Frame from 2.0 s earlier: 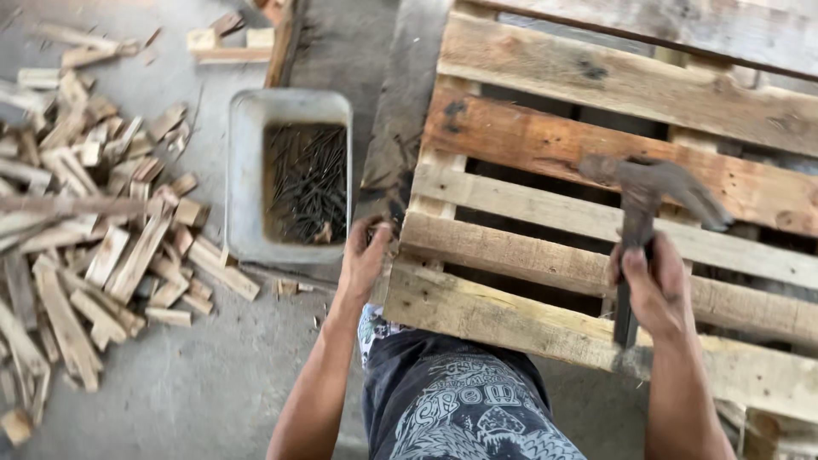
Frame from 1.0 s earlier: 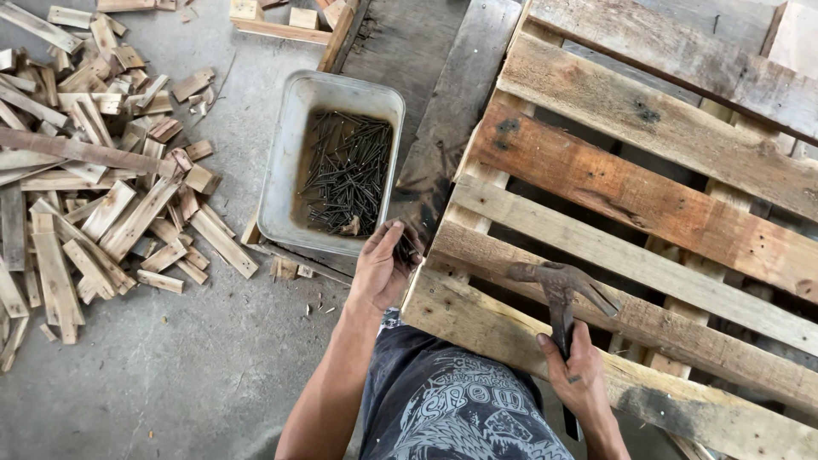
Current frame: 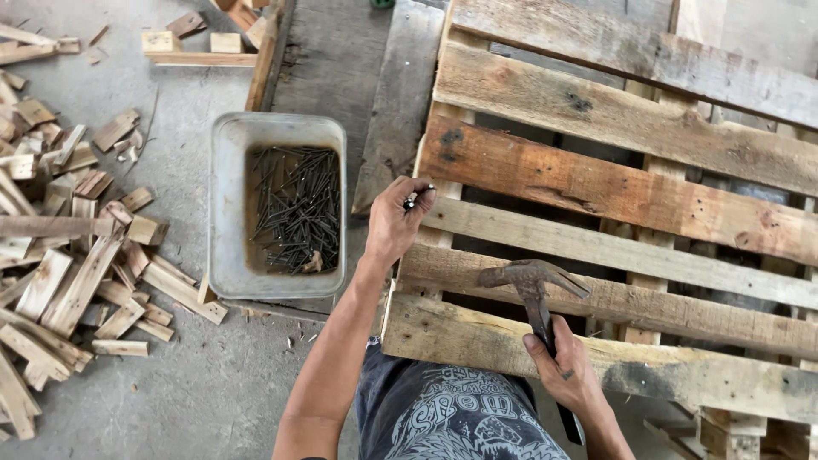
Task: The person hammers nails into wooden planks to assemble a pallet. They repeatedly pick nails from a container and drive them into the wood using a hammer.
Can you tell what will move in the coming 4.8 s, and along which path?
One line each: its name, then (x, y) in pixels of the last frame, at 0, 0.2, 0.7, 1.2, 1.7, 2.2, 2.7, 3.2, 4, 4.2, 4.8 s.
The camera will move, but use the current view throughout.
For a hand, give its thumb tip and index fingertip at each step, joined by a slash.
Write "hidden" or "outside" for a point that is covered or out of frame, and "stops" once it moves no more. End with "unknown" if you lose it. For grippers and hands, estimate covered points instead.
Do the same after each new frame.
claw hammer with dark handle: (541, 319) (536, 321) (503, 325) (521, 306) (510, 227) (574, 228) (524, 217) (545, 216) (694, 293) (506, 235) (540, 221)
handful of dark nails: (412, 201) (413, 203) (394, 211) (412, 212) (425, 210) (406, 209) (406, 208) (411, 208) stops
left hand: (431, 194)/(430, 189) (431, 198)/(428, 189) (411, 200)/(405, 199) (421, 204)/(421, 195) (433, 210)/(438, 189) (424, 203)/(403, 192) (427, 204)/(419, 206) (432, 204)/(419, 202) (434, 208)/(422, 202) (432, 197)/(417, 193) (431, 200)/(419, 193)
right hand: (525, 337)/(541, 339) (520, 339)/(535, 340) (496, 349)/(506, 333) (512, 330)/(516, 324) (501, 255)/(513, 232) (554, 265)/(564, 227) (518, 248)/(528, 244) (529, 248)/(540, 246) (769, 329)/(773, 305) (487, 250)/(498, 245) (519, 247)/(531, 245)

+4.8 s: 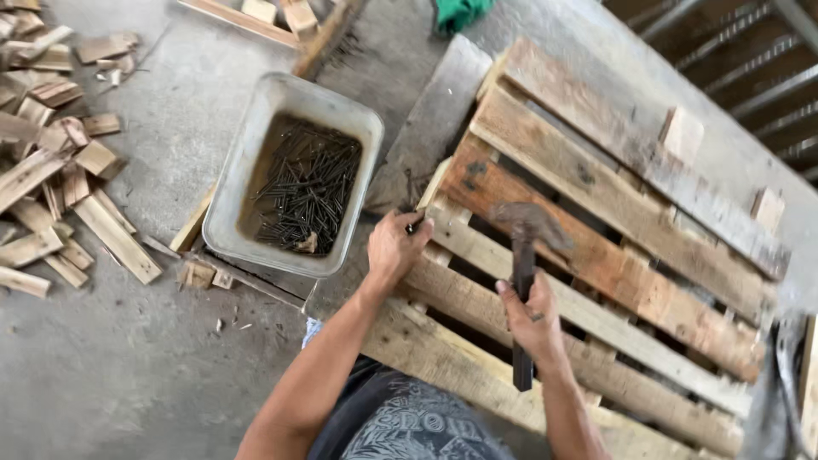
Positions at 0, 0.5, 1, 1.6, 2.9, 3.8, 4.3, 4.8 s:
claw hammer with dark handle: (523, 271) (507, 314) (498, 325) (495, 336) (541, 229) (535, 235) (519, 234) (528, 234)
handful of dark nails: (414, 225) (394, 221) (409, 197) (441, 166) (470, 181) (433, 168) stops
left hand: (431, 222)/(419, 213) (391, 204)/(396, 192) (410, 184)/(412, 173) (460, 171)/(461, 167) (469, 182)/(478, 171) (451, 168)/(432, 160) (451, 161)/(434, 153) (452, 163)/(438, 156)
right hand: (498, 289)/(508, 290) (487, 326)/(502, 323) (481, 335)/(496, 319) (477, 345)/(485, 339) (522, 247)/(527, 255) (508, 241)/(515, 244) (495, 234)/(506, 237) (502, 233)/(512, 232)

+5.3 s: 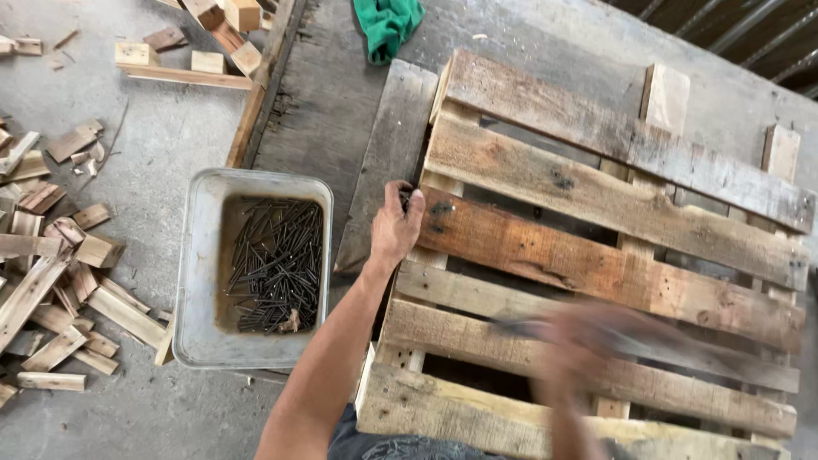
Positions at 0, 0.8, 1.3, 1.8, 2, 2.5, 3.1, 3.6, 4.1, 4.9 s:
claw hammer with dark handle: (601, 335) (560, 287) (556, 296) (517, 243) (514, 229) hidden hidden (527, 211) (475, 244) (683, 311)
handful of dark nails: (405, 198) (412, 238) (420, 240) (409, 226) (404, 224) hidden hidden hidden (396, 209) (394, 210)
left hand: (419, 191)/(406, 184) (440, 235)/(409, 225) (442, 236)/(425, 228) (422, 216)/(409, 217) (418, 212)/(402, 205) (435, 204)/(422, 187) (399, 211)/(395, 188) (415, 191)/(399, 183) (407, 199)/(398, 192) (410, 201)/(392, 192)
right hand: (559, 287)/(573, 283) (545, 304)/(551, 304) (530, 310)/(541, 313) (521, 250)/(540, 232) (525, 230)/(541, 212) (438, 224)/(460, 217) unknown

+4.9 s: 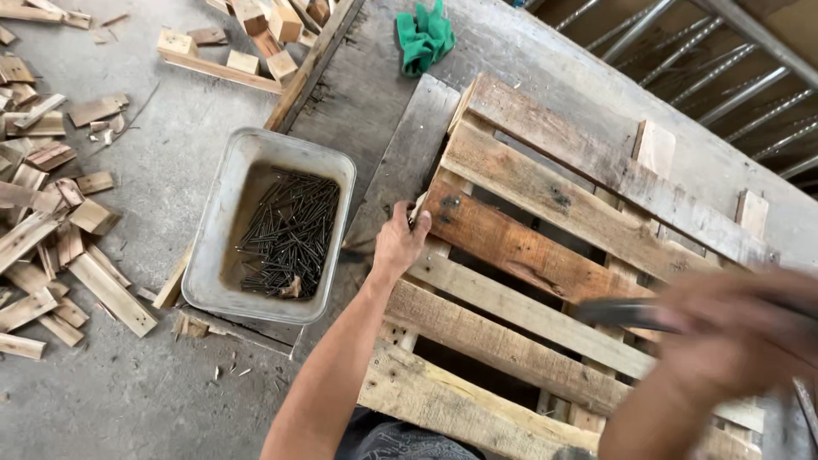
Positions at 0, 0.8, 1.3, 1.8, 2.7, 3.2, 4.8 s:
claw hammer with dark handle: (703, 317) (493, 248) (503, 245) (500, 249) (496, 255) (489, 269) hidden
handful of dark nails: (412, 217) hidden hidden hidden (405, 167) (446, 118) (466, 141)
left hand: (429, 210)/(411, 201) (432, 215)/(409, 206) (422, 192)/(397, 195) (406, 184)/(416, 184) (427, 158)/(432, 162) (456, 115)/(460, 121) (474, 142)/(476, 135)
right hand: (688, 316)/(700, 286) (475, 257)/(491, 253) (453, 241)/(466, 238) unknown

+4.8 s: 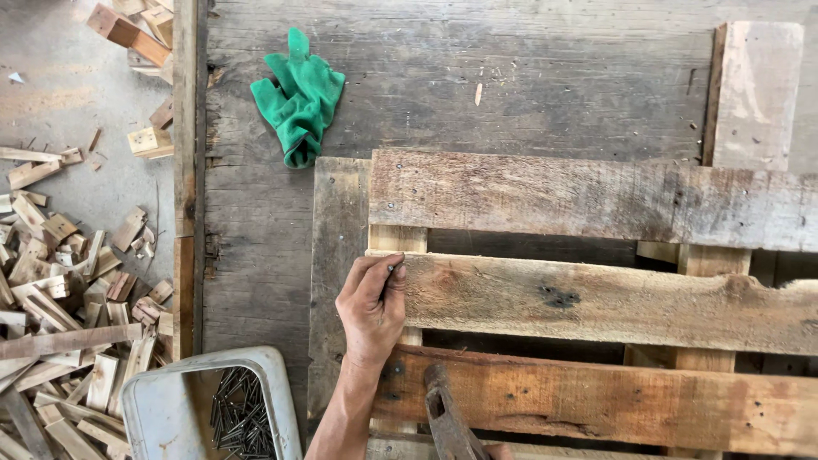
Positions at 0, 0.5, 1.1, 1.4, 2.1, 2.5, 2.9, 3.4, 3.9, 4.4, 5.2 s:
claw hammer with dark handle: hidden (550, 407) (505, 339) (553, 341) (497, 312) outside (673, 363) (588, 337) (553, 311) (491, 347) (509, 335)
handful of dark nails: (387, 276) (394, 280) (402, 279) (400, 266) (363, 266) (359, 263) (355, 263) (361, 253) (350, 259) (330, 276) (355, 276)
left hand: (402, 267)/(400, 258) (404, 269)/(405, 255) (410, 270)/(413, 253) (410, 261)/(396, 242) (374, 254)/(354, 246) (371, 256)/(354, 253) (366, 254)/(333, 252) (367, 240)/(353, 228) (363, 243)/(333, 236) (352, 253)/(286, 282) (331, 253)/(320, 242)

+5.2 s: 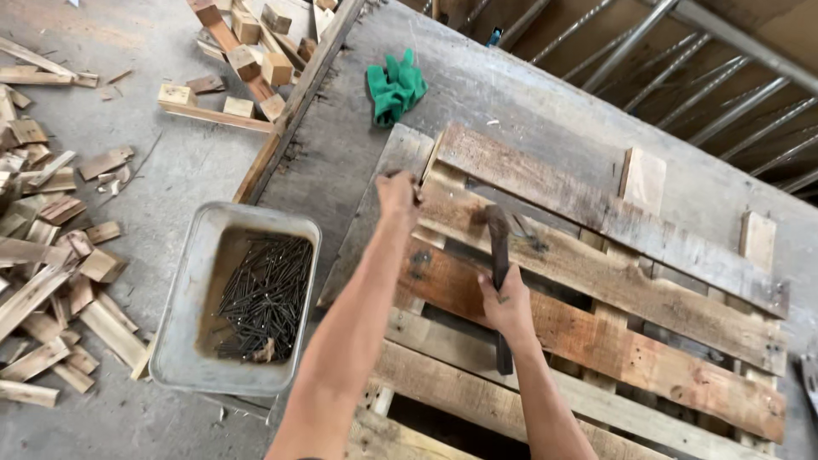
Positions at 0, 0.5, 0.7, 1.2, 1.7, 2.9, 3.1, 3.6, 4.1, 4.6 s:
claw hammer with dark handle: (501, 266) (493, 255) (494, 257) (498, 256) (470, 376) (447, 430) (445, 428) (446, 430) (468, 423) (464, 419)
handful of dark nails: (415, 193) (359, 342) (348, 373) (356, 301) (348, 339) (343, 383) (350, 385) (354, 387) (360, 387) (364, 381)
left hand: (410, 169)/(403, 161) (349, 326)/(355, 315) (338, 356)/(340, 354) (372, 296)/(371, 292) (360, 330)/(359, 326) (361, 365)/(361, 364) (364, 367)/(365, 363) (356, 378)/(366, 363) (371, 374)/(376, 362) (371, 377)/(376, 360)
right hand: (483, 275)/(497, 274) (477, 270)/(492, 270) (478, 270)/(493, 268) (481, 269)/(496, 273) (465, 392)/(468, 392) outside/(453, 435) outside/(452, 444) outside/(453, 453) outside/(461, 427) (452, 455)/(463, 431)

